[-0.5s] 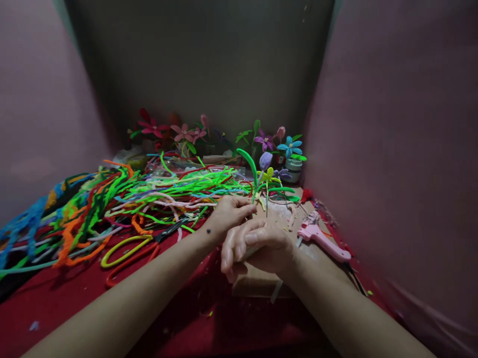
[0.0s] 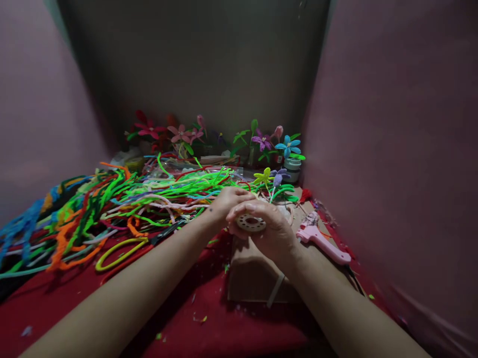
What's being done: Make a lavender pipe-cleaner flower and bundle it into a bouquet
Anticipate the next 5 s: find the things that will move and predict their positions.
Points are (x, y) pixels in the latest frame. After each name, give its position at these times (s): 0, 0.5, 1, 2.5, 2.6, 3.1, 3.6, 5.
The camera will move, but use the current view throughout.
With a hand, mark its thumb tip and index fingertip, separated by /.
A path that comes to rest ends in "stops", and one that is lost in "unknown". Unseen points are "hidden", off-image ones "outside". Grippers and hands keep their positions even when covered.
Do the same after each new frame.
lavender pipe-cleaner bud with green leaf: (266, 172) (271, 182) (271, 182) (271, 182) (271, 182) (271, 181) (279, 153) (178, 181)
yellow tape roll with white core: (251, 223) (237, 222) (232, 227) hidden (234, 243) stops
right hand: (248, 208)/(235, 216) (241, 205)/(225, 222) (233, 216)/(222, 229) (221, 251)/(224, 252) (223, 241)/(225, 248) (259, 201)/(270, 209) (274, 194)/(272, 201) (202, 228)/(199, 242)

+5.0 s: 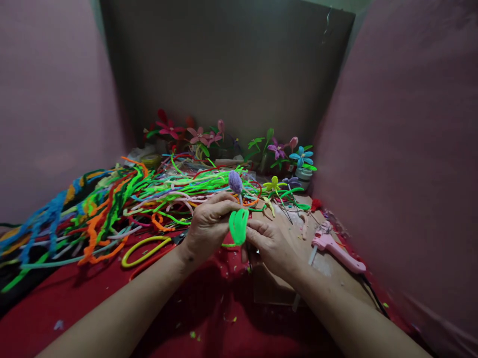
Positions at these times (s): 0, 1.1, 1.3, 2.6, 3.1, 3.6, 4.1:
lavender pipe-cleaner bud with green leaf: (235, 183) (259, 177) (265, 174) (248, 161) (240, 157) (253, 166) (256, 168)
yellow pipe-cleaner flower: (274, 185) (274, 185) (274, 185) hidden (280, 165) (274, 181) (266, 190)
left hand: (247, 216)/(248, 216) (240, 218)/(251, 211) (233, 208)/(242, 201) (250, 213)/(247, 218) (248, 211)/(245, 222) (249, 217)/(248, 219) (254, 219)/(252, 228)
right hand: (239, 228)/(233, 242) (249, 219)/(245, 233) (253, 217)/(252, 232) unknown

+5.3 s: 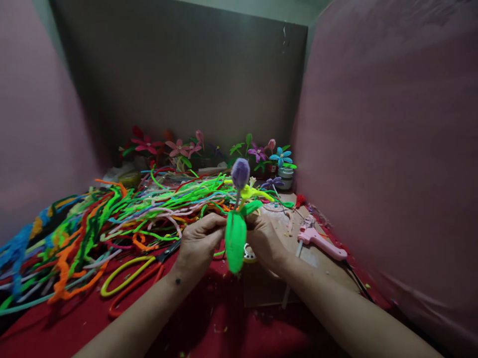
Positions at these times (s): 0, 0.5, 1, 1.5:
lavender pipe-cleaner bud with green leaf: (240, 174) (243, 168) (259, 162) (257, 158)
yellow pipe-cleaner flower: (254, 194) (247, 191) (260, 181) (259, 181)
left hand: (234, 226)/(233, 229) (234, 225)/(231, 230) (242, 231)/(241, 237) (241, 231)/(235, 243)
right hand: (230, 231)/(236, 233) (222, 237)/(223, 238) (239, 220)/(243, 231) (237, 221)/(239, 227)

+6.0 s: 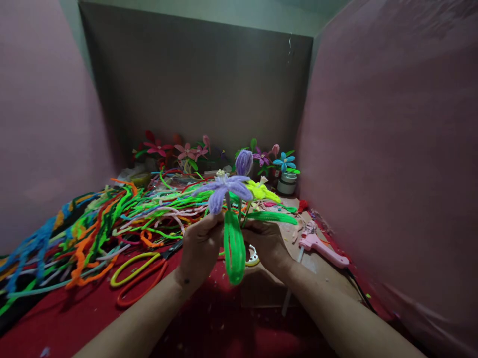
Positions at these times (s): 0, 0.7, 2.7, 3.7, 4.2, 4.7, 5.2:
lavender pipe-cleaner bud with green leaf: (244, 163) (254, 163) (246, 163) (233, 159) (195, 145) (196, 157) (203, 158)
yellow tape roll with white core: (252, 257) (252, 257) (252, 257) (252, 257) (252, 257) (246, 237) (239, 227)
yellow pipe-cleaner flower: (261, 192) (261, 189) (256, 196) (248, 190) (213, 168) stops
lavender open-petal pipe-cleaner flower: (224, 188) (225, 195) (220, 196) (212, 194) (179, 182) (187, 181) (194, 181)
right hand: (236, 232)/(233, 233) (237, 228)/(238, 233) (233, 234)/(235, 246) (235, 234)/(235, 239) (244, 230)/(242, 228) (242, 249)/(239, 226) (249, 222)/(247, 212)

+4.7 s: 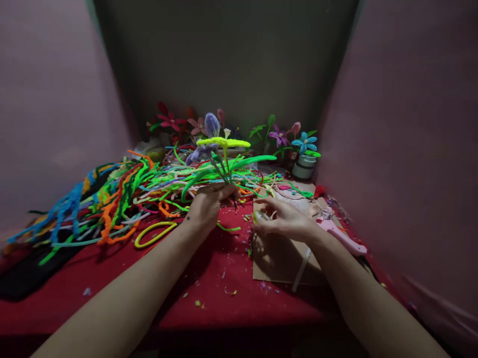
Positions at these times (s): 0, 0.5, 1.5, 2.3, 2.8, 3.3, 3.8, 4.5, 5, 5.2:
lavender pipe-cleaner bud with green leaf: (212, 126) (220, 127) (232, 123) (236, 124) (242, 129) (267, 145) (272, 145) (285, 147) (309, 141) (308, 134)
yellow tape roll with white core: (265, 214) (265, 201) (266, 205) (275, 219) (294, 213) (275, 219) (270, 221) (267, 222) (271, 222) (272, 225)
yellow pipe-cleaner flower: (224, 143) (227, 141) (238, 141) (242, 146) (250, 152) (277, 164) (279, 167) (290, 172) (297, 177) (290, 171)
lavender open-petal pipe-cleaner flower: (202, 153) (210, 153) (218, 152) (221, 154) (222, 155) (249, 163) (252, 163) (261, 162) (264, 158) (275, 158)
left hand: (237, 186)/(238, 193) (242, 189)/(245, 189) (250, 195)/(252, 199) (255, 198)/(258, 200) (255, 197)/(256, 202) (268, 213)/(264, 221) (266, 213)/(263, 225) (263, 203)/(260, 219) (264, 207)/(258, 219) (263, 210)/(257, 227)
right hand: (255, 226)/(252, 205) (266, 200)/(262, 190) (264, 200)/(254, 192) (259, 211)/(256, 210) (272, 207)/(274, 209) (263, 205)/(264, 207) (258, 205)/(259, 202) (261, 202)/(263, 213) (261, 208)/(264, 206) (263, 212)/(270, 213)

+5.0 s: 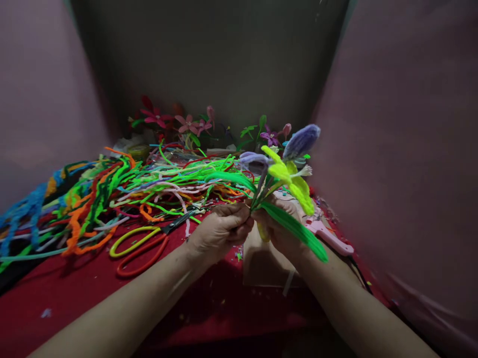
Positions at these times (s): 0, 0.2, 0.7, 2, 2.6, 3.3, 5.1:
lavender pipe-cleaner bud with green leaf: (301, 142) (300, 135) (316, 150) (284, 145) (295, 147) (273, 135) (273, 138)
yellow pipe-cleaner flower: (289, 179) (282, 173) (289, 168) (258, 161) (294, 173) (276, 161) (246, 160)
lavender open-petal pipe-cleaner flower: (255, 159) (266, 159) (297, 160) (286, 173) (272, 166) (246, 154) (288, 171)
right hand: (252, 211)/(255, 209) (253, 215)/(261, 216) (256, 207)/(259, 208) (249, 207)/(251, 210) (254, 207)/(252, 209) (252, 201)/(251, 200) unknown

